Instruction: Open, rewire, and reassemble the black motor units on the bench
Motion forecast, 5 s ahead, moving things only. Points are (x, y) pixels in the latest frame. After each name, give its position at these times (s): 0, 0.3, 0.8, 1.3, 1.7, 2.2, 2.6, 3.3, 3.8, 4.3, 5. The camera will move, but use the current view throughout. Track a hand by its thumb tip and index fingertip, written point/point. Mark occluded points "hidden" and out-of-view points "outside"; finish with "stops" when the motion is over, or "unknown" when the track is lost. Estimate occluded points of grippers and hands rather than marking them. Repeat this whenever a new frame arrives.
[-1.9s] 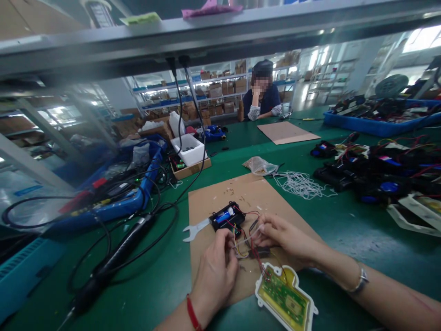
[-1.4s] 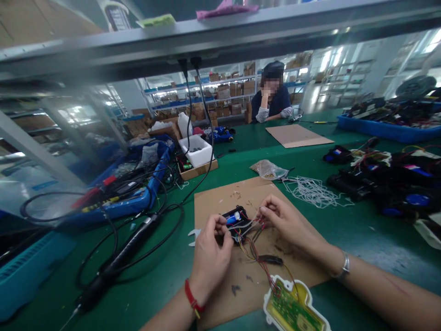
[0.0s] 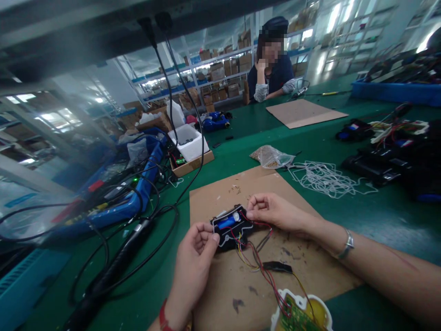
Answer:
black motor unit with blue battery: (231, 227) (231, 227) (231, 227) (231, 226) (238, 225) (240, 223) (238, 226) (231, 226) (230, 227) (230, 227) (237, 224)
white sealing cord: (229, 215) (230, 216) (230, 218) (229, 215) (237, 210) (238, 209) (235, 207) (227, 215) (227, 216) (227, 216) (237, 208)
left hand: (218, 233)/(213, 233) (220, 235)/(214, 235) (219, 235)/(212, 233) (217, 233)/(211, 228) (229, 216)/(235, 212) (229, 217)/(237, 213) (222, 218)/(235, 213) (197, 243)/(214, 225) (204, 258)/(221, 240) (208, 240)/(216, 227) (225, 219)/(234, 213)
right hand: (245, 218)/(251, 214) (248, 221)/(254, 217) (248, 220)/(253, 216) (243, 220)/(251, 216) (239, 217)/(248, 215) (238, 210)/(246, 211) stops

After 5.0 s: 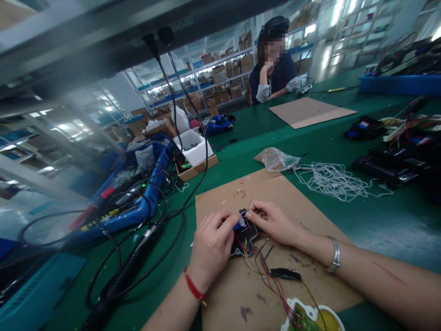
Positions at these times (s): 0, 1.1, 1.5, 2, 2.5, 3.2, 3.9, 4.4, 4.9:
white sealing cord: (243, 213) (233, 220) stops
left hand: (231, 225)/(240, 218) (203, 247)/(219, 231) (212, 270)/(226, 250) (221, 276)/(235, 255) (226, 275)/(243, 256) (236, 266)/(252, 245) (235, 266)/(253, 244) (232, 272)/(250, 259) (232, 270)/(249, 257)
right hand: (245, 214)/(252, 221) (246, 214)/(253, 223) (246, 214)/(254, 223) (245, 214)/(253, 223) (247, 215)/(253, 223) (246, 215)/(253, 223) (257, 238)/(257, 225) (255, 236)/(259, 225) (252, 242)/(257, 226)

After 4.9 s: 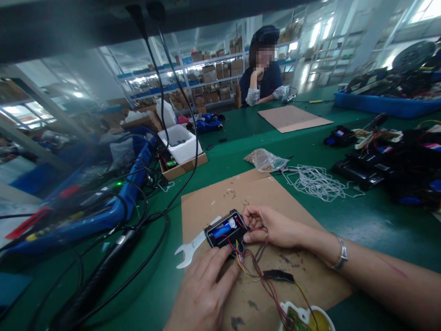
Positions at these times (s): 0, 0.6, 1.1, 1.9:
left hand: (223, 276)/(240, 261) (223, 274)/(240, 259) (221, 274)/(236, 263) (205, 215)/(206, 208)
right hand: (243, 244)/(249, 227) (241, 223)/(250, 228) (234, 213)/(239, 212) (274, 218)/(276, 231)

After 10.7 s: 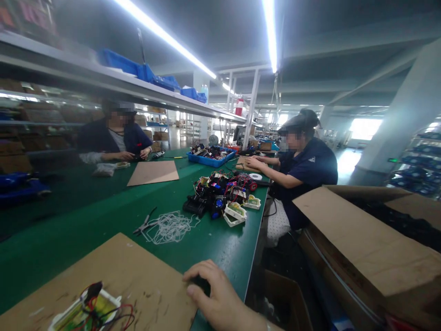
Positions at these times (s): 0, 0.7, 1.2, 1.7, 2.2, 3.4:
white cover with green circuit board: (87, 312) (87, 312) (87, 312) (75, 321) (89, 314) (146, 316)
right hand: (189, 291)/(182, 283) (197, 282)/(192, 263) (171, 291)/(161, 270) (87, 300)/(75, 313) (93, 310)/(90, 328) (163, 201)/(163, 207)

